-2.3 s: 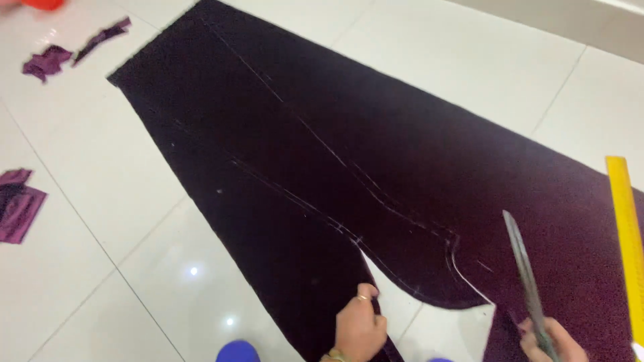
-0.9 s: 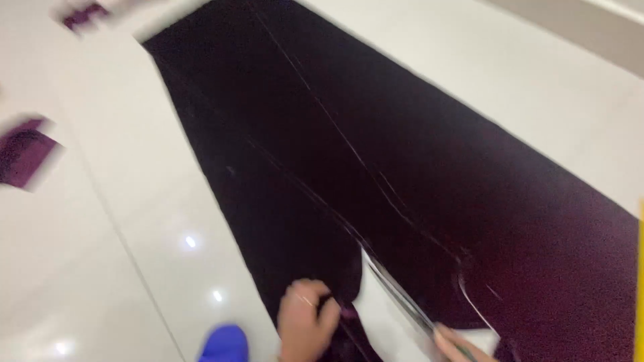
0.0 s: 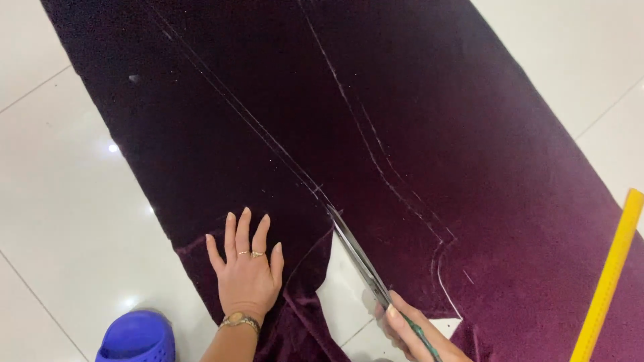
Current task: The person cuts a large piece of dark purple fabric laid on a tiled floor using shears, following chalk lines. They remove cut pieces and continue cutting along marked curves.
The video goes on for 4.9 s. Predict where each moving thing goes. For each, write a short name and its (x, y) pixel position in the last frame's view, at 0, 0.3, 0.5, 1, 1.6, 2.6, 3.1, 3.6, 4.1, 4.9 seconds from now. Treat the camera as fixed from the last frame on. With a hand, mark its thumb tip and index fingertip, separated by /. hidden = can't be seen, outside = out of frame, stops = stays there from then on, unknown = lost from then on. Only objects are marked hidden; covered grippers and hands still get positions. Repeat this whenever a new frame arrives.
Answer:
green-handled metal shears: (380, 292) (377, 280) (377, 281) (375, 277) (369, 264) (370, 261) (361, 246) (357, 244) (346, 227) (331, 214)
left hand: (279, 244)/(266, 217) (279, 243)/(267, 216) (278, 245)/(266, 217) (276, 245)/(266, 216) (277, 244)/(266, 218) (246, 237)/(231, 209) (227, 223)/(205, 193) stops
right hand: (393, 312)/(390, 286) (385, 301)/(384, 282) (386, 299)/(380, 281) (377, 295)/(365, 296) (370, 281)/(369, 262) (394, 325)/(376, 275) (369, 275)/(361, 249) (358, 263)/(352, 278) (344, 246)/(341, 254) (326, 227)/(316, 227)

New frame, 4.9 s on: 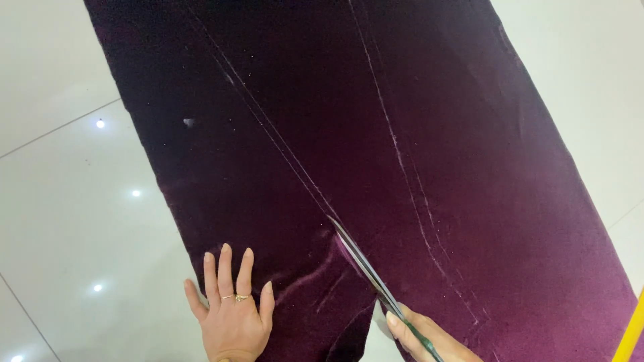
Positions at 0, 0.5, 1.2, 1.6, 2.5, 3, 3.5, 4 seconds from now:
green-handled metal shears: (385, 296) (379, 289) (374, 277) (370, 271) (346, 255) (342, 245) (338, 232) (325, 219)
right hand: (386, 318)/(364, 303) (356, 316)/(345, 315) (378, 298)/(361, 299) (370, 291)/(361, 282) (301, 284)/(305, 278) (303, 276)/(306, 239) (335, 257)/(331, 250) (320, 239)/(319, 234)

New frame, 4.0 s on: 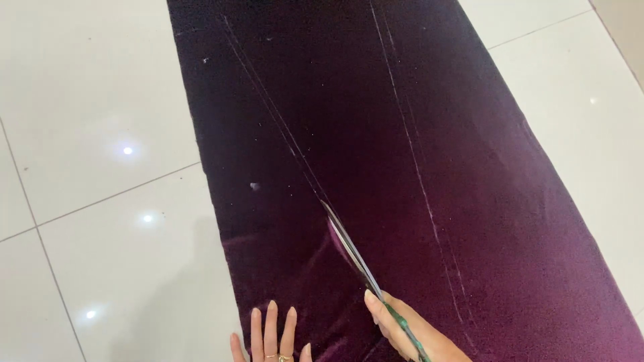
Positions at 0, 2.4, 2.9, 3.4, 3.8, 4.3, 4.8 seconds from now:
green-handled metal shears: (372, 283) (348, 236) (337, 217) (340, 226) (338, 225) (325, 202) (328, 217)
right hand: (370, 304)/(362, 296) (332, 238)/(354, 272) (320, 213)/(337, 246) (325, 223)/(339, 255) (327, 227)/(334, 256) (315, 212)/(317, 231) (324, 227)/(331, 242)

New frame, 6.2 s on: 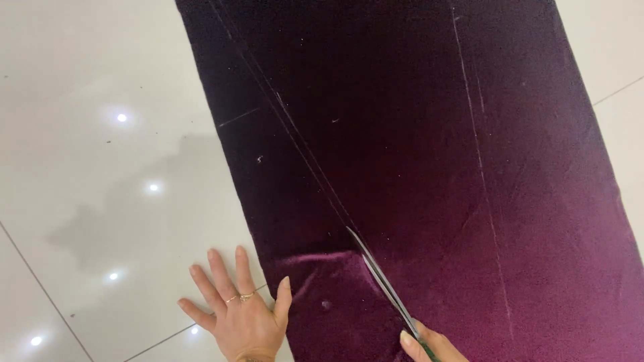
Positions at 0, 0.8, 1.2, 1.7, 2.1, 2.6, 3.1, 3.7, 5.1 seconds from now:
green-handled metal shears: (402, 312) (400, 313) (391, 296) (393, 298) (382, 277) (378, 272) (382, 274) (369, 258) (335, 210)
right hand: (400, 334)/(385, 328) (410, 340)/(401, 346) (389, 320)/(392, 336) (384, 316)/(389, 333) (377, 298)/(369, 300) (370, 294)/(376, 315) (373, 294)/(363, 300) (361, 274)/(364, 286) (322, 220)/(318, 209)

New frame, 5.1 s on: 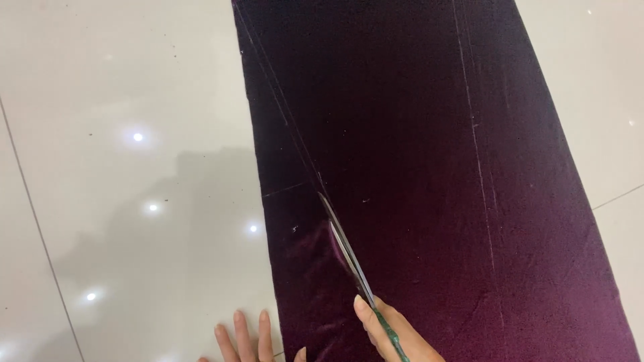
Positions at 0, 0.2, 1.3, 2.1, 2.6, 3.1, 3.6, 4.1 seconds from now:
green-handled metal shears: (364, 287) (362, 285) (357, 277) (348, 248) (344, 237) (340, 227) (340, 228) (321, 185)
left hand: (303, 344)/(263, 310) (303, 346)/(263, 312) (299, 348)/(261, 314) (266, 209)/(212, 182) (265, 206)/(213, 178) (266, 205)/(213, 180) (266, 202)/(213, 178) (265, 199)/(215, 177)
right hand: (355, 298)/(345, 281) (352, 298)/(339, 288) (346, 288)/(340, 307) (344, 260)/(332, 270) unknown

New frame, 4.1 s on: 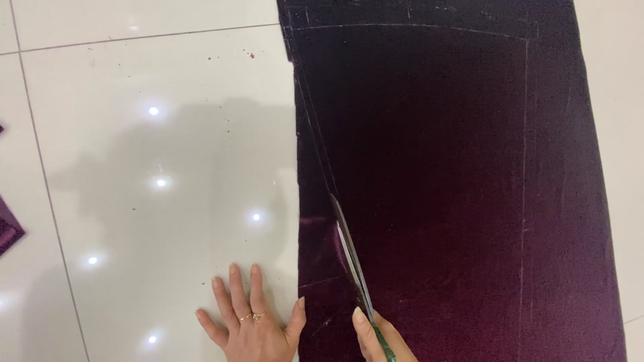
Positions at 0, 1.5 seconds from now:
green-handled metal shears: (363, 295) (359, 273)
right hand: (332, 308)/(335, 309) (357, 297)/(347, 315)

